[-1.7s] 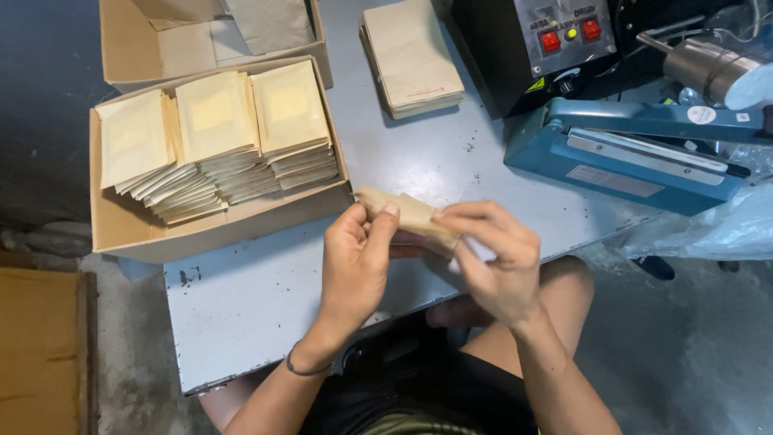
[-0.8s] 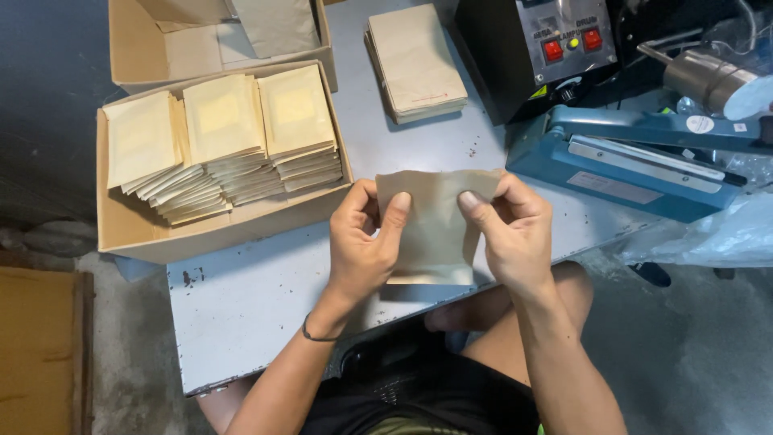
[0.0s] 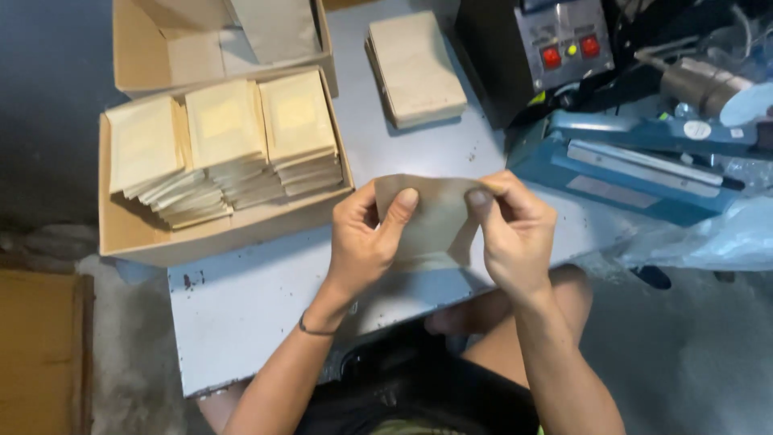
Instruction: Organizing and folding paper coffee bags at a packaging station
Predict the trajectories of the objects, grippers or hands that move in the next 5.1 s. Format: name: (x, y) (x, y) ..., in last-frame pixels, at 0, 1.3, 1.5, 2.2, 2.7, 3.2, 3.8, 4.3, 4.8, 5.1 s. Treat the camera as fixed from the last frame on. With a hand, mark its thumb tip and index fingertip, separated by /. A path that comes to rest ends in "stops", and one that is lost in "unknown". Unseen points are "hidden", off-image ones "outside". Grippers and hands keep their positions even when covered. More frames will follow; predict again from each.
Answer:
brown paper coffee bag: (430, 222) (442, 205) (442, 204) (438, 212) (450, 215) (442, 217) (407, 246) (407, 253) (414, 252) (414, 253)
left hand: (412, 195)/(412, 209) (450, 246)/(406, 208) (448, 268)/(406, 211) (426, 221)/(425, 188) (436, 208)/(433, 193) (432, 236)/(432, 210) (363, 284)/(380, 271) (396, 201)/(404, 195) (392, 220)/(404, 205) (374, 237)/(400, 208)
right hand: (475, 189)/(471, 199) (463, 177)/(462, 179) (464, 174)/(461, 177) (459, 199)/(461, 187) (487, 189)/(480, 198) (460, 229)/(460, 209) (445, 275)/(432, 274) (438, 206)/(430, 200) (447, 216)/(434, 212) (453, 228)/(433, 213)

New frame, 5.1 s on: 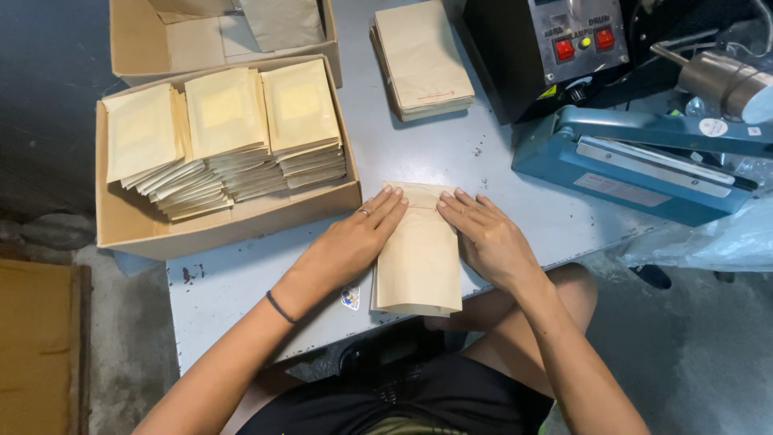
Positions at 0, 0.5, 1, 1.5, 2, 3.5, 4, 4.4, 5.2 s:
brown paper coffee bag: (418, 249) (416, 249) (415, 249) (419, 233) (420, 226) stops
left hand: (378, 232)/(404, 202) (372, 320)/(399, 284) (364, 296)/(388, 282) (401, 280)/(405, 273) (394, 287)/(398, 280) (394, 270)/(380, 279) (394, 270)/(380, 277) (394, 269)/(381, 279) (395, 273)/(392, 274)
right hand: (459, 224)/(438, 208) (446, 315)/(431, 289) (448, 304)/(437, 296) (456, 272)/(448, 266) (457, 277)/(449, 275) (449, 257)/(468, 269) (448, 256)/(468, 269) (448, 258)/(467, 270) (449, 263)/(454, 263)

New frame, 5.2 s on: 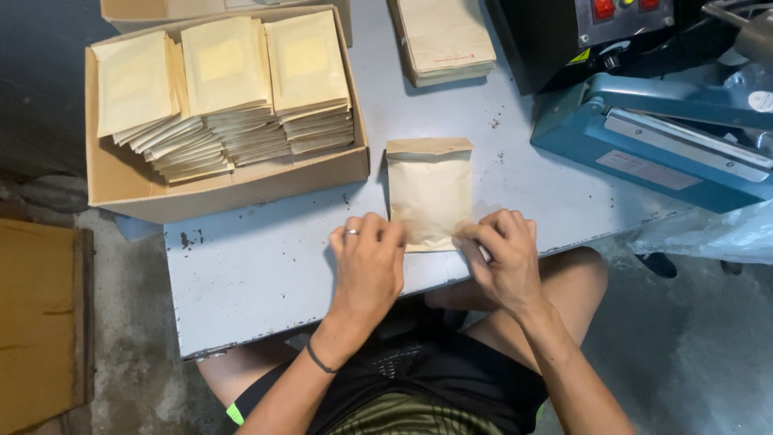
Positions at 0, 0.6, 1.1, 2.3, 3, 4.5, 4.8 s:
left hand: (400, 248)/(397, 249) (414, 273)/(426, 249) (388, 275)/(396, 251) (403, 241)/(386, 220) (405, 229)/(399, 236) (431, 157)/(429, 152) (401, 134)/(415, 153)
right hand: (458, 240)/(463, 239) (460, 258)/(442, 254) (476, 252)/(463, 256) (462, 248)/(463, 234) (461, 251)/(467, 234) (474, 154)/(474, 161) (488, 143)/(483, 152)

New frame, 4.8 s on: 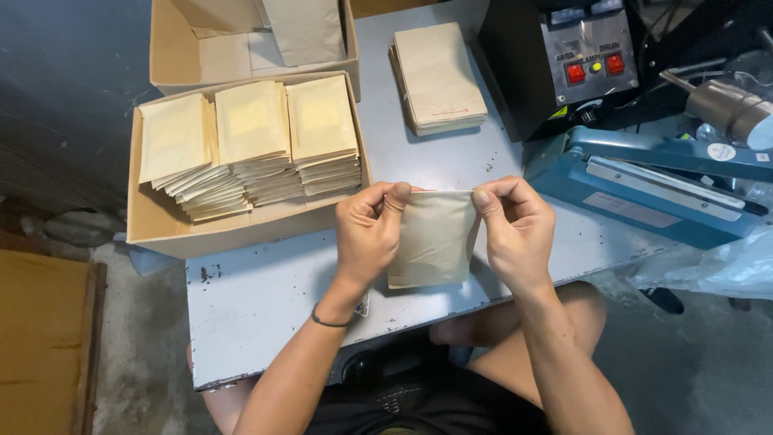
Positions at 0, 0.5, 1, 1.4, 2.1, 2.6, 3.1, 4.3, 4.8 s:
brown paper coffee bag: (431, 237) (433, 238) (439, 232) (414, 247) (412, 258) (414, 248) (413, 248) (415, 260) (416, 257)
left hand: (404, 182)/(416, 198) (430, 201)/(421, 197) (437, 223)/(430, 212) (382, 278)/(403, 266) (410, 265)/(430, 231) (426, 279)/(435, 225) (426, 279)/(431, 223) (409, 288)/(375, 277) (402, 311)/(391, 284)
right hand: (480, 189)/(477, 197) (480, 187)/(480, 194) (439, 255)/(446, 219) (429, 278)/(408, 249) (433, 251)/(430, 212) (424, 260)/(430, 214) (422, 261)/(427, 214) (446, 259)/(427, 221) (444, 290)/(436, 248)

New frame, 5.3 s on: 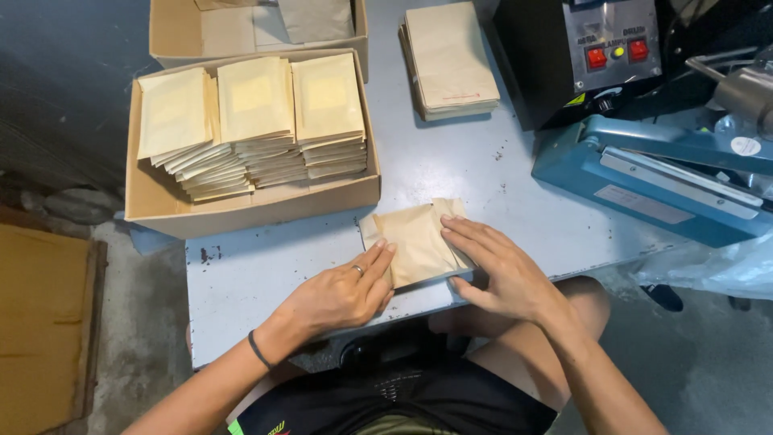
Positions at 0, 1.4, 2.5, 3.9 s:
brown paper coffee bag: (417, 244) (398, 164) outside (312, 5)
left hand: (391, 291)/(378, 273) (364, 145)/(359, 123) outside (294, 52)/(263, 2)
right hand: (451, 281)/(440, 233) (416, 176)/(422, 160) outside (337, 8)/outside

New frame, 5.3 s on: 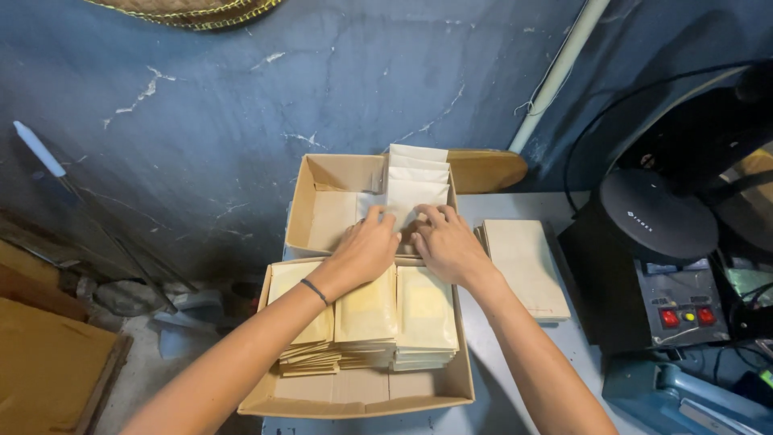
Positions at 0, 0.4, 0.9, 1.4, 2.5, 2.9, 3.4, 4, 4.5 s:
brown paper coffee bag: (415, 205) (416, 228) stops
cardboard box of yellow sachets: (360, 336) (360, 336) (360, 336) (360, 336) (360, 336) (359, 335) (361, 329) (359, 367) (355, 429)
cardboard box with brown bags: (368, 205) (368, 205) (368, 205) (368, 205) (368, 205) (368, 205) (375, 205) (368, 228) (365, 262)
left hand: (395, 238)/(392, 227) (375, 291)/(381, 277) (352, 399)/(348, 398) (349, 395)/(344, 409) (335, 357)/(332, 358) (308, 290)/(306, 258) (294, 267)/(303, 249) (283, 306)/(295, 283) (275, 356)/(286, 323)
right hand: (417, 239)/(422, 238) (421, 283)/(419, 278) (416, 368)/(433, 388) (426, 366)/(440, 393) (469, 299)/(464, 311) (426, 283)/(429, 258) (432, 270)/(423, 257) (438, 302)/(420, 287) (442, 351)/(422, 327)

